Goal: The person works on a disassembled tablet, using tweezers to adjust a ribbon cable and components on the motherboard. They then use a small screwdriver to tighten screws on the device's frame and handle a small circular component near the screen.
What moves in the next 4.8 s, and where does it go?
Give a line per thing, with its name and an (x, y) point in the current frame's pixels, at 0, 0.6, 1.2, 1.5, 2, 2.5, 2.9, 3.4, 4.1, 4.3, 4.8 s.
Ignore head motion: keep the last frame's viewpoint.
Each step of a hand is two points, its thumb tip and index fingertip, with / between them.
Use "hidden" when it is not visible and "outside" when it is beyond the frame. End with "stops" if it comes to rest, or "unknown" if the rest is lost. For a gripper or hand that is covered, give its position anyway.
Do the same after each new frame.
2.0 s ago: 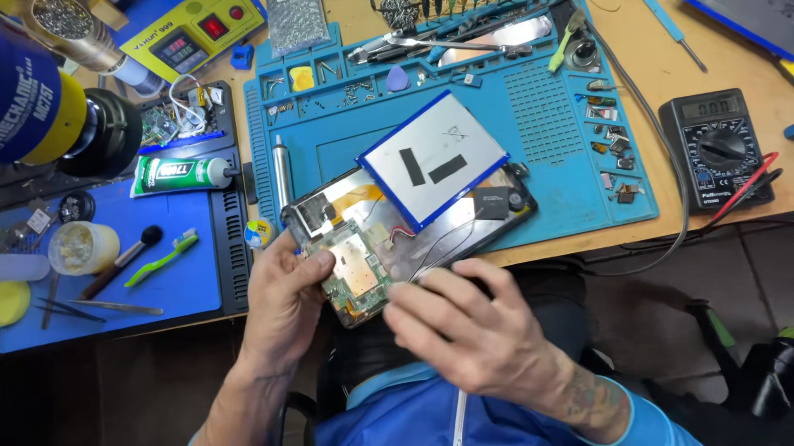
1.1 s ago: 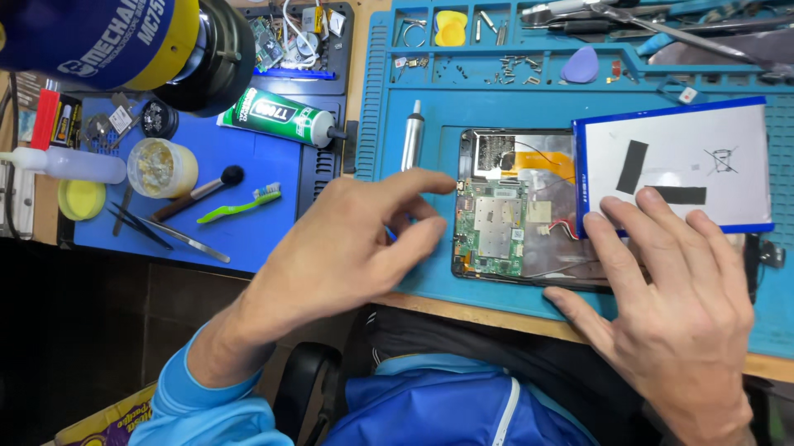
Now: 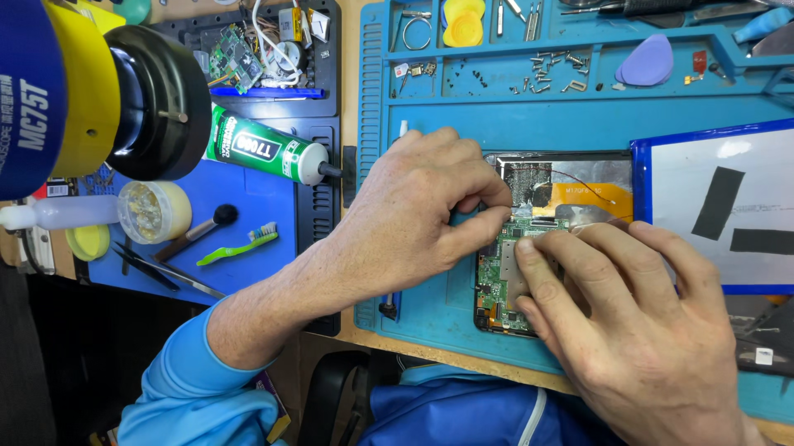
black tweezers: (145, 266) (145, 266) (145, 266) (145, 266) (127, 250) (421, 245) (439, 212) (442, 217) (444, 217) stops
left hand: (503, 208)/(490, 218) (488, 173)/(480, 182) (166, 309)/(173, 286) (54, 364)/(55, 349) (135, 270)/(157, 289) (382, 245)/(420, 244) (427, 204)/(413, 245) (436, 207)/(401, 251) (436, 206)/(416, 249) stops
right hand: (512, 288)/(522, 244) (513, 285)/(525, 248) (537, 277)/(524, 242) (544, 264)/(524, 219) (542, 276)/(520, 243) (537, 284)/(531, 251) (543, 288)/(533, 253) (526, 279)/(522, 252) stops

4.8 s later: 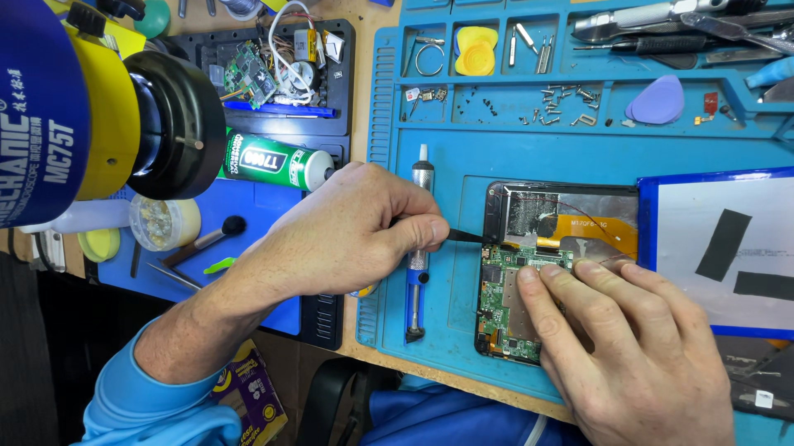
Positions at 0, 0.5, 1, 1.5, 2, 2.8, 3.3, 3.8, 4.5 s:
black tweezers: (453, 234) (456, 235) (454, 233) (481, 262) (540, 201) (464, 256) (448, 246) (450, 237) (455, 239)
silver and blue desoldering pump: (419, 247) (419, 247) (419, 247) (419, 247) (496, 190) (491, 144) stops
left hand: (444, 226)/(415, 265) (444, 229)/(419, 263) (446, 222)/(404, 261) (483, 318)/(445, 268) (486, 204)/(473, 217) (454, 262)/(425, 257) (432, 238)/(409, 263) (438, 219)/(410, 253) (443, 225)/(429, 246)
right hand: (529, 299)/(521, 272) (527, 300)/(522, 270) (511, 330)/(525, 274) (453, 346)/(475, 280) (478, 338)/(482, 284) (463, 346)/(478, 285) (466, 347)/(475, 287) stops

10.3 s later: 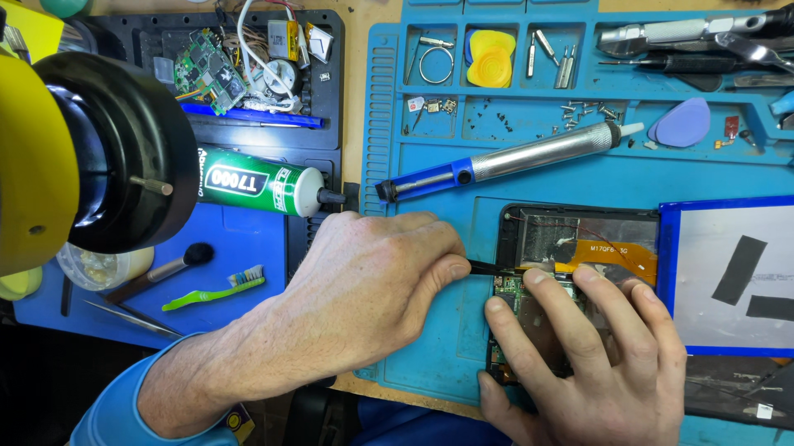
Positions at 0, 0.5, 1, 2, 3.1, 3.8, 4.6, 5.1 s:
left hand: (465, 260)/(450, 269) (453, 255)/(434, 272) (453, 253)/(437, 272) (455, 252)/(440, 268) (455, 252)/(438, 272) (459, 254)/(445, 266) (461, 254)/(451, 264) (454, 257)/(434, 271)

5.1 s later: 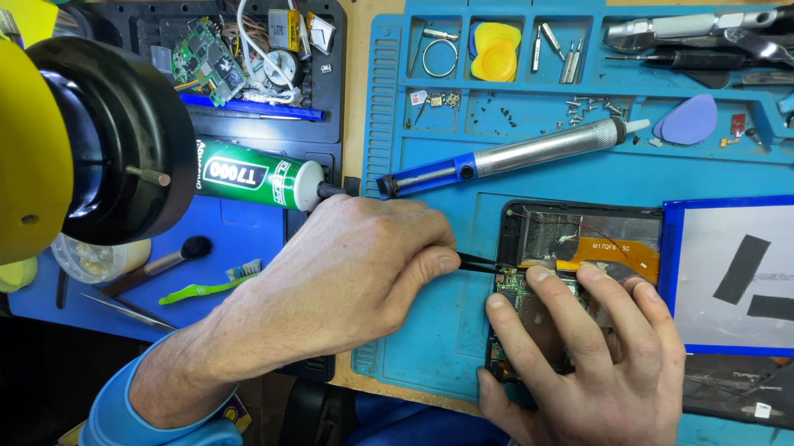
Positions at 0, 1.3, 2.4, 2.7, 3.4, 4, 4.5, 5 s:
black tweezers: (468, 261) (519, 287) (521, 224) (531, 251) (557, 238) (521, 264) stops
left hand: (456, 253)/(435, 267) (489, 296)/(536, 267) (541, 245)/(535, 259) (519, 271)/(527, 272) (563, 264)/(543, 235) (509, 255)/(483, 257) (511, 259)/(489, 266) (514, 252)/(490, 260)
right hand: (478, 373)/(492, 301) (486, 355)/(501, 302) (491, 358)/(510, 309) (493, 360)/(516, 309) (575, 325)/(596, 295) (577, 332)/(606, 291) (566, 340)/(571, 317) (568, 351)/(570, 314)

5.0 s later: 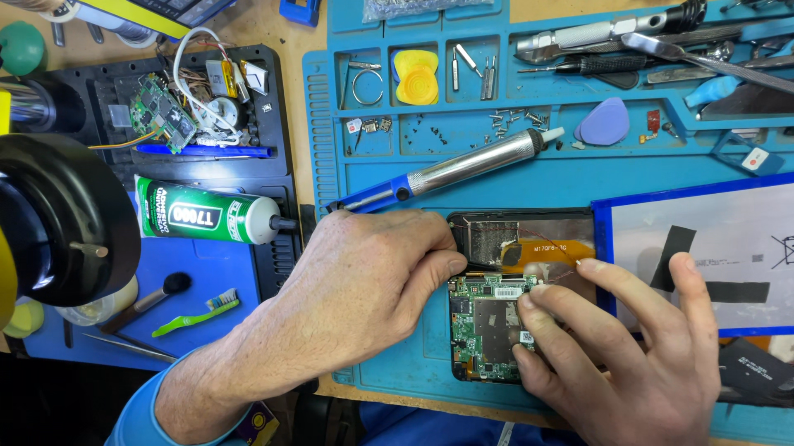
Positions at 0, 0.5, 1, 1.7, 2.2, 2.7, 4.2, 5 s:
black tweezers: (471, 266) (472, 266) (472, 266) (475, 266) (474, 249) (485, 302) (454, 284) hidden
small black speaker module: (751, 370) (751, 370) (751, 370) (751, 370) (751, 370) (751, 370) (757, 381) (578, 405)
wide orange ribbon cable: (550, 251) (550, 251) (550, 251) (550, 251) (550, 251) (553, 252) (551, 233) (551, 233)
left hand: (460, 257)/(441, 265) (457, 258)/(442, 265) (457, 256)/(441, 266) (461, 259)/(444, 264) (476, 289)/(484, 242) (451, 305)/(511, 255) (441, 300)/(434, 280) (412, 282)/(414, 264)
right hand: (521, 346)/(524, 309) (518, 338)/(521, 306) (519, 338)/(523, 307) (519, 344)/(523, 306) (515, 340)/(523, 306) (518, 340)/(529, 304) (718, 374)/(782, 352) (607, 374)/(571, 344)

